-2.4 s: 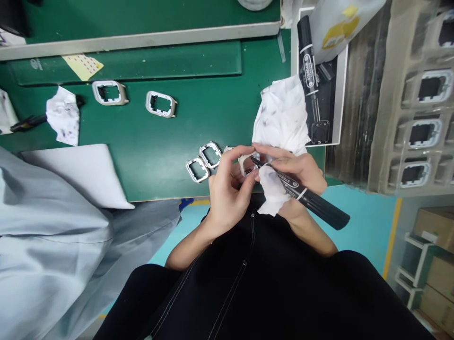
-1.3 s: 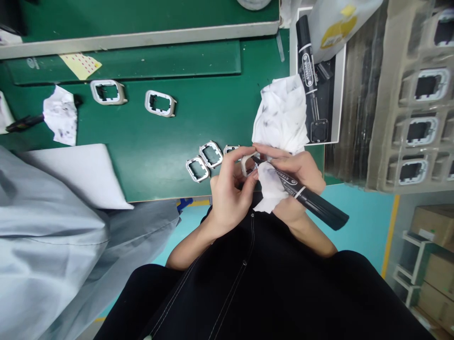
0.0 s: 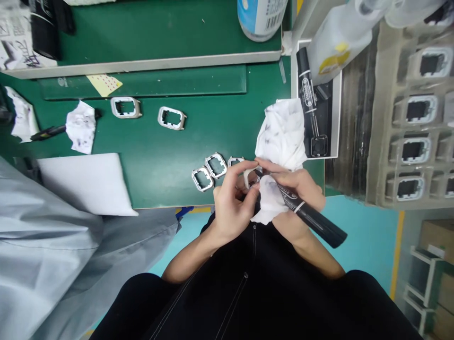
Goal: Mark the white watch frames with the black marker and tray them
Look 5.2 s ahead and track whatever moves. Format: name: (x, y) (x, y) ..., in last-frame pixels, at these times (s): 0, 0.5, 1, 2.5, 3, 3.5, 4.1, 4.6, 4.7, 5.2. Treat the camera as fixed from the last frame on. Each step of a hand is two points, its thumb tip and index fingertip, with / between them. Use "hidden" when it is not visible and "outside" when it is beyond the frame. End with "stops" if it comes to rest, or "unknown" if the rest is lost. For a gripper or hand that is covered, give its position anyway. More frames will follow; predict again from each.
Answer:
black marker: (299, 207) (299, 203) (306, 204) hidden hidden (320, 224) (317, 215) (317, 214) (318, 208) (294, 203)
small stained white cloth: (269, 200) (269, 198) (274, 201) hidden hidden (289, 221) (286, 213) (288, 209) (290, 205) (273, 190)
left hand: (262, 185)/(255, 166) (260, 184)/(253, 165) (265, 185)/(255, 164) (257, 195)/(248, 167) (267, 194)/(248, 176) (270, 195)/(252, 172) (270, 190)/(253, 165) (270, 188)/(254, 167) (271, 188)/(254, 167) (268, 193)/(257, 170)

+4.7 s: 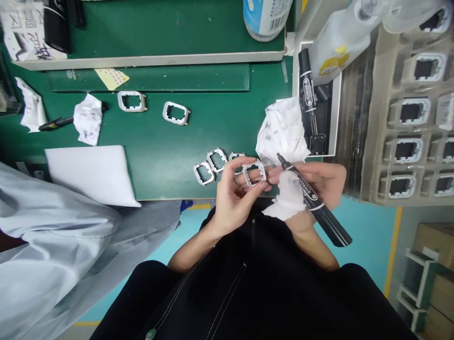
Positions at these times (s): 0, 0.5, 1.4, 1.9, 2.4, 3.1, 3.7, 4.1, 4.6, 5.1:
white watch frame: (255, 174) (255, 176) (258, 176) (255, 176) (260, 190) (257, 182) (249, 161) (247, 154) (266, 163) (270, 168)
black marker: (313, 200) (291, 197) (301, 200) (308, 192) (300, 190) (311, 191) (268, 173) (263, 177) (274, 191) (282, 196)
small stained white cloth: (287, 197) (271, 185) (279, 187) (288, 192) (285, 183) (290, 189) (285, 179) (294, 183) (301, 186) (295, 174)
left hand: (269, 183)/(254, 162) (267, 188)/(257, 166) (266, 186)/(258, 165) (269, 187)/(258, 168) (271, 201)/(259, 185) (270, 191)/(261, 176) (263, 163)/(244, 151) (264, 158)/(243, 141) (281, 172)/(268, 149) (282, 179)/(277, 155)
right hand: (278, 178)/(297, 170) (258, 182)/(269, 173) (272, 182)/(282, 171) (280, 179)/(296, 165) (281, 185)/(304, 166) (310, 187)/(320, 176) (279, 166)/(301, 164) (285, 173)/(293, 164) (293, 163)/(315, 188) (281, 161)/(308, 181)

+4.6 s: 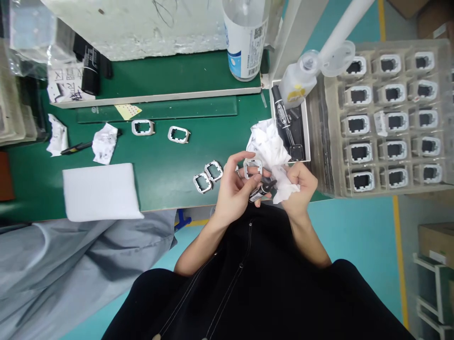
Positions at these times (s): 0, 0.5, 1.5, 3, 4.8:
black marker: (261, 192) (269, 196) (271, 198) (267, 196) (256, 199)
small stained white cloth: (284, 186) (280, 178) (278, 177) (286, 183) hidden
left hand: (265, 176)/(254, 158) (268, 182)/(262, 163) (271, 182)/(263, 164) (272, 180)/(255, 168) (265, 179)/(250, 164)
right hand: (274, 168)/(296, 188) (265, 167)/(290, 182) (263, 166)/(290, 179) (263, 169)/(264, 169) unknown

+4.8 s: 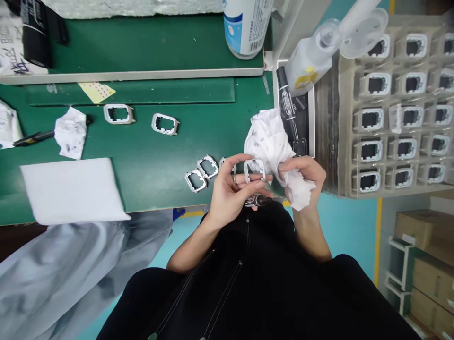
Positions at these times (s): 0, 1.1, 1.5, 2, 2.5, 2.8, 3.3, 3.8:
white watch frame: (255, 171) (258, 172) (258, 171) (261, 172) (246, 175) (236, 171) (170, 178) (168, 176)
black marker: (257, 200) (260, 202) (261, 202) (262, 202) (245, 205) (239, 206) (183, 204) (180, 198)
small stained white cloth: hidden (289, 185) (285, 185) (287, 180) (274, 174) (267, 175) (265, 177) (265, 179)
left hand: (268, 179)/(250, 161) (271, 182)/(251, 164) (271, 181)/(251, 164) (275, 182)/(257, 166) (263, 185)/(237, 164) (253, 182)/(224, 160) (184, 186)/(162, 166) (171, 182)/(166, 161)

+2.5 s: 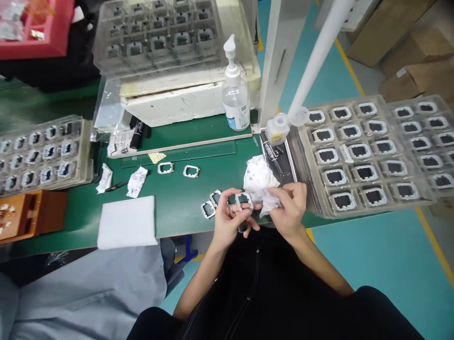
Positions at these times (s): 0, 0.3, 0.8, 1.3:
white watch frame: (243, 201) (234, 198) (190, 207) (189, 206)
black marker: (243, 226) (238, 225) (197, 227) (195, 224)
small stained white cloth: (270, 201) (266, 203) (259, 202) (259, 204)
left hand: (253, 207)/(238, 194) (245, 204)/(227, 191) (198, 211)/(185, 199) (190, 209)/(188, 195)
right hand: (274, 198)/(266, 193) (273, 207)/(260, 195) (267, 211)/(259, 204) (181, 135)/(180, 133)

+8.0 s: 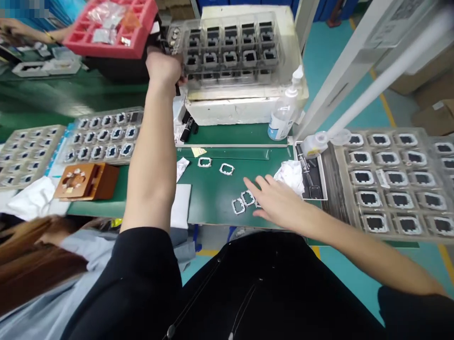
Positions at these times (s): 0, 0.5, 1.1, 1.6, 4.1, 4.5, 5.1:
black marker: hidden hidden (214, 190) (225, 195) hidden (219, 198) (246, 209)
white watch frame: (238, 206) (238, 206) (245, 203) (247, 197) hidden hidden hidden
clear plastic compartment tray: (222, 37) (230, 47) stops
right hand: (255, 205)/(243, 179) (234, 217)/(228, 196) (244, 211)/(247, 197) (248, 202)/(254, 194) (206, 28)/(204, 10) (199, 9)/(205, 3) (262, 213)/(232, 203)

